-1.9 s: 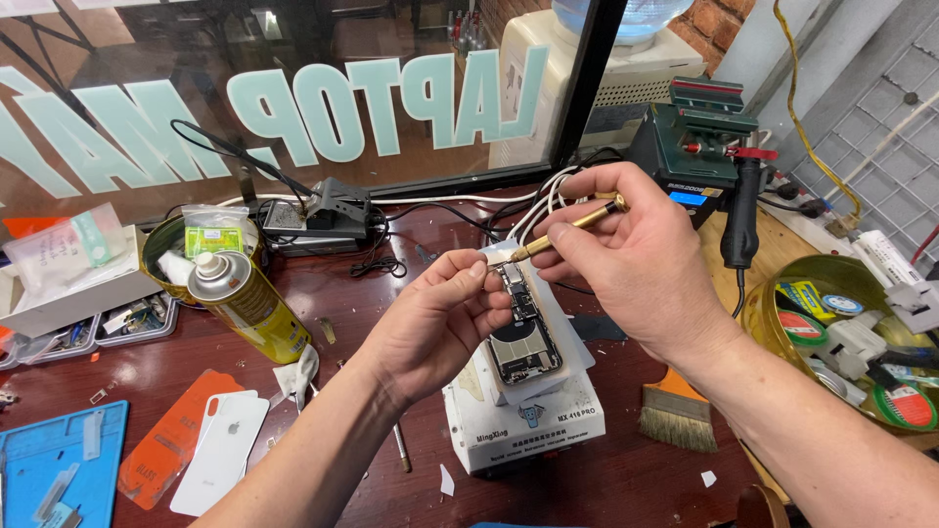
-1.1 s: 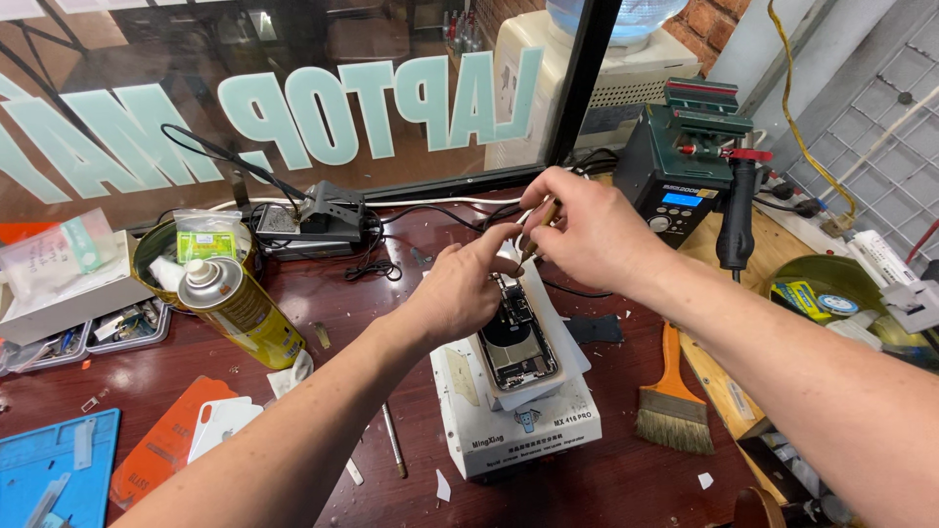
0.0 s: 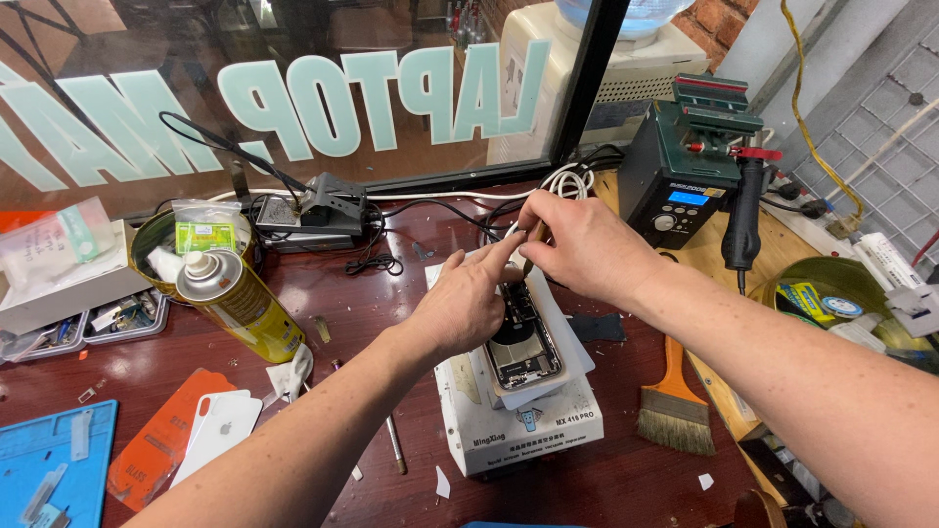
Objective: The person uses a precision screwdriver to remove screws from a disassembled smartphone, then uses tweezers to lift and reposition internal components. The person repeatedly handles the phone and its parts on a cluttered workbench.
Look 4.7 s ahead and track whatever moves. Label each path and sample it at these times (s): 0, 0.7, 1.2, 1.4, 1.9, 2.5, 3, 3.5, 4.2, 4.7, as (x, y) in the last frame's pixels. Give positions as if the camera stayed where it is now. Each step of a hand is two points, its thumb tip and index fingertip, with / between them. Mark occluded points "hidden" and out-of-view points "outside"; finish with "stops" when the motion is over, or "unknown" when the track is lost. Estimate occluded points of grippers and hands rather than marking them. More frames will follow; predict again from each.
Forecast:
opened smartphone chassis: (521, 337) (521, 337) (512, 323) (511, 323) (512, 328) (507, 330) (505, 323) (503, 324) (507, 323) (510, 322)
gold precision screwdriver: (534, 242) hidden hidden hidden hidden (543, 219) hidden hidden hidden (557, 275)
left hand: (488, 301)/(519, 231) (493, 350)/(460, 296) (493, 354)/(462, 285) (492, 355)/(461, 286) (493, 358)/(462, 288) (490, 359)/(460, 290) (491, 350)/(465, 292) (490, 356)/(464, 298) (489, 330)/(465, 296) (490, 315)/(477, 308)
right hand: (525, 245)/(529, 226) (518, 252)/(529, 239) (527, 250)/(534, 238) (522, 251)/(530, 235) (526, 257)/(519, 231) (541, 229)/(542, 178) (530, 303)/(512, 287) (538, 310)/(515, 285) (537, 283)/(520, 264) (535, 302)/(535, 271)

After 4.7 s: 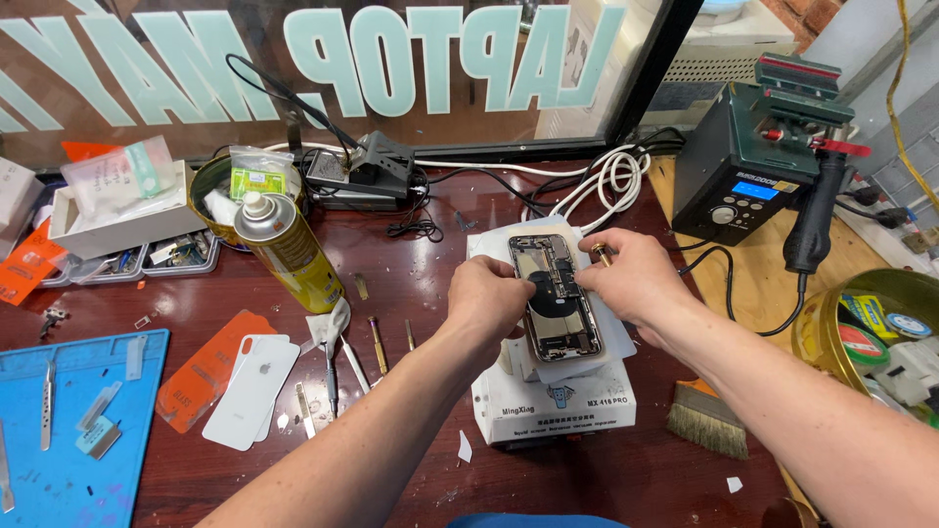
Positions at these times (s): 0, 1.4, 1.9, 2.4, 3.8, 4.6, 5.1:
gold precision screwdriver: (603, 255) (598, 188) (593, 190) (584, 192) (589, 195) (594, 196) (584, 195)
right hand: (577, 281)/(579, 249) (581, 189)/(582, 189) (576, 192)/(578, 196) (565, 198)/(570, 203) (569, 201)/(574, 203) (574, 197)/(579, 199) (560, 202)/(567, 203)

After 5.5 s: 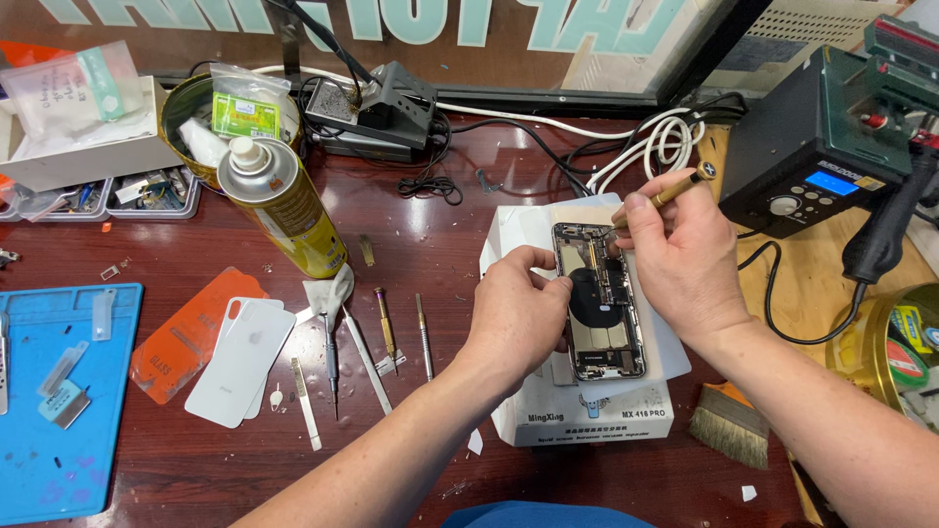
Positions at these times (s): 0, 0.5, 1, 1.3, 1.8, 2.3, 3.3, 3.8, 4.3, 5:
opened smartphone chassis: (599, 302) (598, 302) (596, 300) (596, 301) (596, 301) (593, 264) (582, 292) stops
gold precision screwdriver: (663, 197) (663, 199) (661, 199) (660, 200) (668, 195) (663, 174) (664, 166) (653, 177) (652, 180) (655, 188)
left hand: (569, 280)/(559, 267) (568, 280)/(561, 269) (566, 279)/(559, 266) (567, 277)/(562, 266) (564, 280)/(555, 269) (605, 224)/(599, 216) (597, 231)/(587, 233) stops
right hand: (632, 197)/(638, 200) (634, 199)/(640, 203) (630, 200)/(637, 202) (626, 202)/(634, 204) (636, 197)/(643, 197) (643, 193)/(628, 192) (621, 182)/(630, 172) (620, 187)/(625, 179) (613, 194)/(621, 189) (618, 193)/(629, 188)

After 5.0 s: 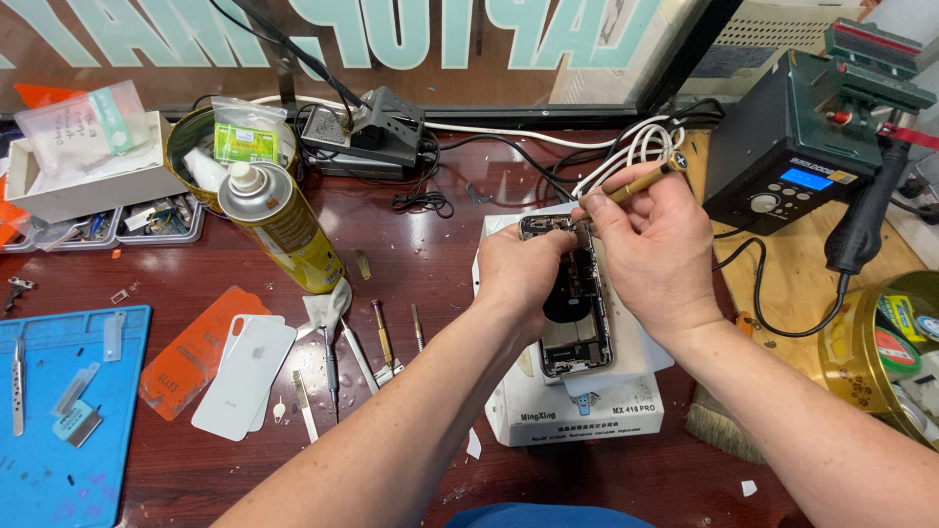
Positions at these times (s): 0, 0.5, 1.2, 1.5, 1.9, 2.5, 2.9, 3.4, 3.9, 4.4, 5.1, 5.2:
opened smartphone chassis: (572, 295) (570, 296) (571, 296) (572, 297) (574, 299) (573, 297) (574, 299) (574, 300) (573, 281) (634, 263) (664, 292) (663, 293)
gold precision screwdriver: (628, 191) (627, 192) (628, 194) (628, 195) (629, 193) (625, 197) (630, 197) (628, 200) (695, 174) (713, 199) (722, 209) (722, 210)
left hand: (573, 236)/(571, 235) (574, 234)/(570, 235) (572, 237)/(572, 233) (574, 239)/(574, 237) (570, 237)/(568, 239) (571, 239)/(571, 239) (573, 241)/(571, 239) (574, 240)/(574, 238) (542, 217)/(535, 214) (547, 211)/(554, 202) (558, 270)/(557, 255) (566, 270)/(564, 261)
right hand: (594, 198)/(605, 192) (592, 199)/(602, 193) (593, 202)/(604, 193) (590, 203)/(602, 198) (592, 199)/(604, 193) (586, 210)/(600, 201) (595, 205)/(607, 198) (591, 209)/(603, 202) (665, 201)/(648, 174) (683, 219)/(648, 227) (700, 234)/(675, 246) (697, 235)/(674, 246)

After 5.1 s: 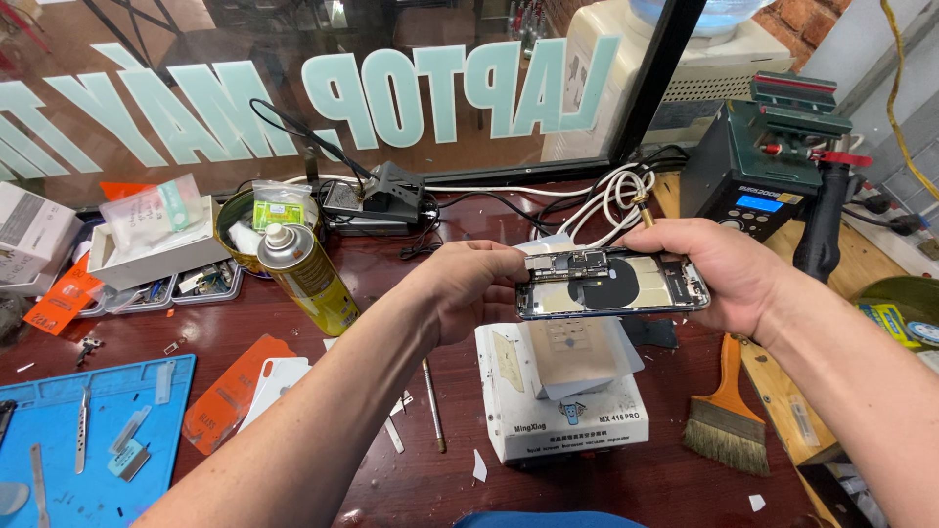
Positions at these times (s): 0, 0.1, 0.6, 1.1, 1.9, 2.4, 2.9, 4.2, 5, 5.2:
opened smartphone chassis: (612, 285) (610, 285) (616, 290) (622, 292) (625, 296) (579, 313) (587, 320) (597, 323) (592, 316) (508, 298)
gold precision screwdriver: (646, 216) (645, 216) (653, 218) (661, 228) (664, 230) (638, 210) (591, 208) (618, 227) (607, 234) (609, 230)
left hand: (525, 274)/(526, 264) (532, 273)/(532, 268) (533, 274)/(532, 265) (534, 271)/(545, 264) (539, 279)/(541, 268) (537, 275)/(545, 252) (550, 268)/(554, 266) (554, 271)/(563, 268) (545, 285)/(553, 275) (456, 258)/(467, 261)
right hand: (632, 236)/(617, 249) (629, 237)/(615, 248) (636, 244)/(619, 254) (647, 253)/(620, 268) (650, 255)/(627, 268) (629, 225)/(626, 253) (585, 206)/(573, 219) (604, 219)/(587, 233) (598, 225)/(583, 238) (600, 206)/(591, 235)

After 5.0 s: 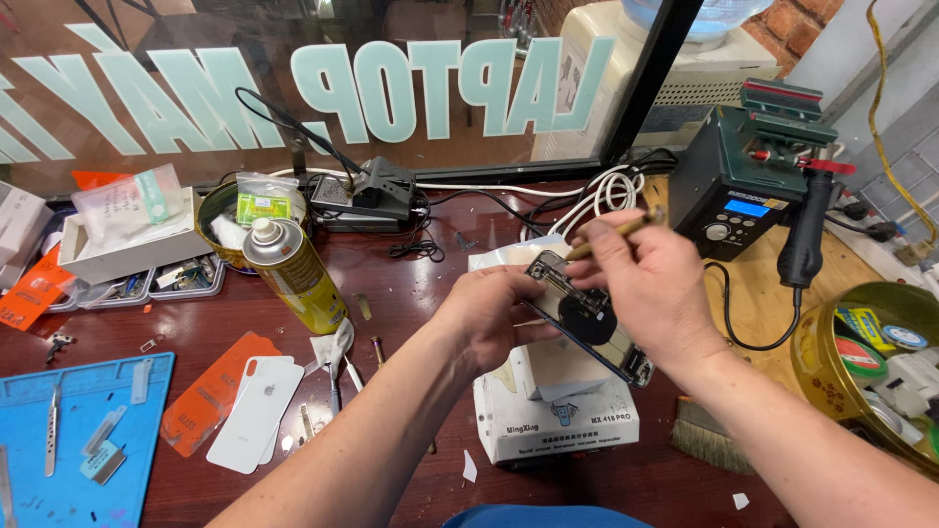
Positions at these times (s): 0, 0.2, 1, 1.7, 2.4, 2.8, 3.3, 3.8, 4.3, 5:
opened smartphone chassis: (587, 317) (501, 298) (287, 405) (226, 412) (232, 426) (269, 394) (215, 416) (230, 421) (190, 429) (29, 443)
gold precision screwdriver: (613, 236) (613, 232) (392, 405) (301, 379) (301, 379) (301, 379) (301, 379) (301, 379) (301, 379) hidden
blue-gray precision screwdriver: (336, 393) (336, 393) (336, 393) (336, 393) (353, 372) (362, 314) (349, 350) (338, 350) (343, 334) hidden
left hand: (539, 285)/(548, 275) (449, 256)/(461, 258) (239, 358)/(256, 346) (187, 374)/(202, 365) (210, 382)/(219, 369) (253, 343)/(260, 328) (191, 367)/(198, 359) (215, 367)/(223, 347) (162, 382)/(168, 373) outside
right hand: (596, 225)/(580, 238) (598, 206)/(588, 235) (409, 376)/(423, 345) (339, 394)/(369, 375) (355, 395)/(383, 386) (359, 336)/(367, 321) (335, 425)/(361, 396) (339, 411)/(353, 388) (243, 373)/(243, 356) (113, 381)/(135, 369)

